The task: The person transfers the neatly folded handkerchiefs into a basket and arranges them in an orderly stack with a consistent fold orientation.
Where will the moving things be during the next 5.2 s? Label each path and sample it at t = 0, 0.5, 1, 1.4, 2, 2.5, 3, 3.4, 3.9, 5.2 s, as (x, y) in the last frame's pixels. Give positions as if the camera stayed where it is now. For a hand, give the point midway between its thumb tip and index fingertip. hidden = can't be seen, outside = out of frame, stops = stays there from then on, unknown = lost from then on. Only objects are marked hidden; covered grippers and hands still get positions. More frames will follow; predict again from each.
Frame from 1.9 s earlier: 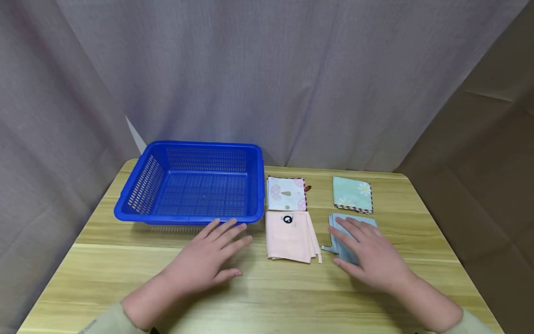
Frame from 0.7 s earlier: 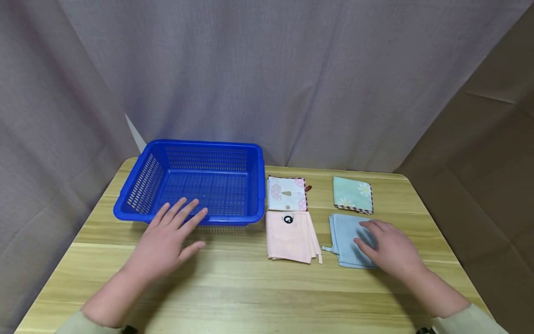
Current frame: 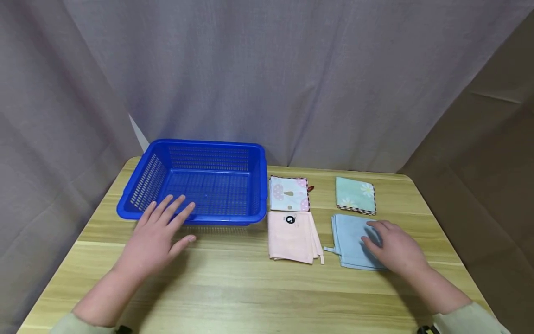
left hand: (204, 220) (198, 218) (190, 215) (183, 212) (173, 207) stops

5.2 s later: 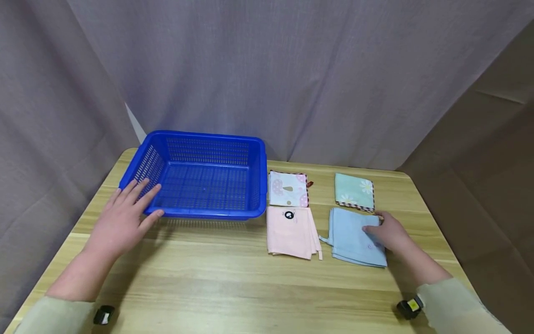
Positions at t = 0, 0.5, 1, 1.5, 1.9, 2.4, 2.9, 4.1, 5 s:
light blue folded handkerchief: (356, 237) (351, 238) (352, 237) (351, 236) (352, 234) (352, 229) (355, 224) (345, 216) (333, 212)
right hand: (378, 221) (368, 227) (367, 223) (368, 220) (368, 217) (369, 212) (373, 206) (364, 195) (352, 190)

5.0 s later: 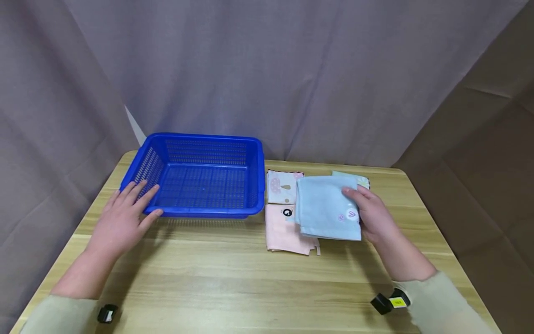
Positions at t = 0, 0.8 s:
light blue folded handkerchief: (329, 208) (311, 200)
right hand: (347, 186) (330, 180)

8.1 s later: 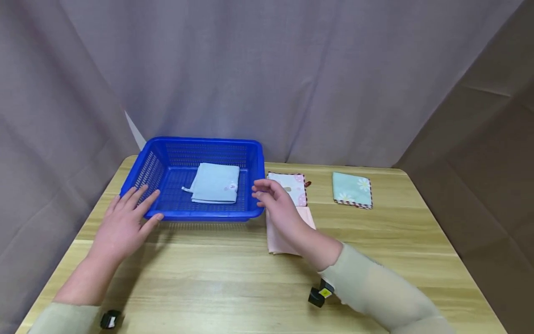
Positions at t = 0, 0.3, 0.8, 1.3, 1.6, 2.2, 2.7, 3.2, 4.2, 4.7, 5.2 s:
pink folded handkerchief with black logo: (284, 238) (284, 238) (284, 238) (284, 238) (284, 238) (284, 238) (284, 238) (292, 227) stops
right hand: (265, 187) (280, 197) (302, 214) (314, 218) (316, 215) (315, 213) (309, 214) (310, 214) (307, 217) (302, 217) (301, 217)

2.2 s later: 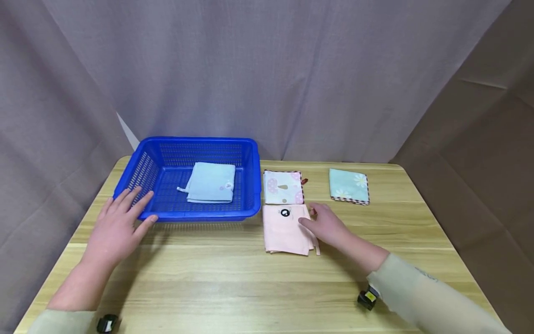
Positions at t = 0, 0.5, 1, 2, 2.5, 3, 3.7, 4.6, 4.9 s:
right hand: (312, 211) (306, 212) (307, 212) (304, 215) (299, 216) (298, 215) (300, 214) (303, 206) (304, 203)

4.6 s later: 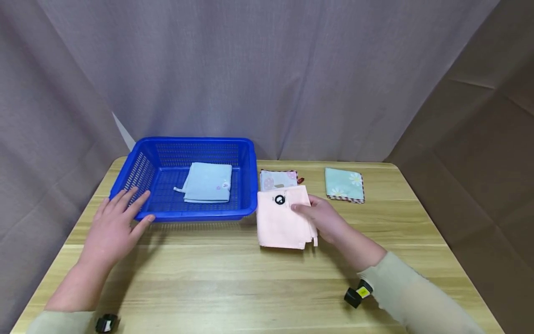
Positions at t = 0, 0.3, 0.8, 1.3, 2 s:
pink folded handkerchief with black logo: (285, 218) (286, 216) (286, 210) (285, 206) (275, 204)
right hand: (300, 204) (300, 201) (303, 195) (302, 190) (293, 188)

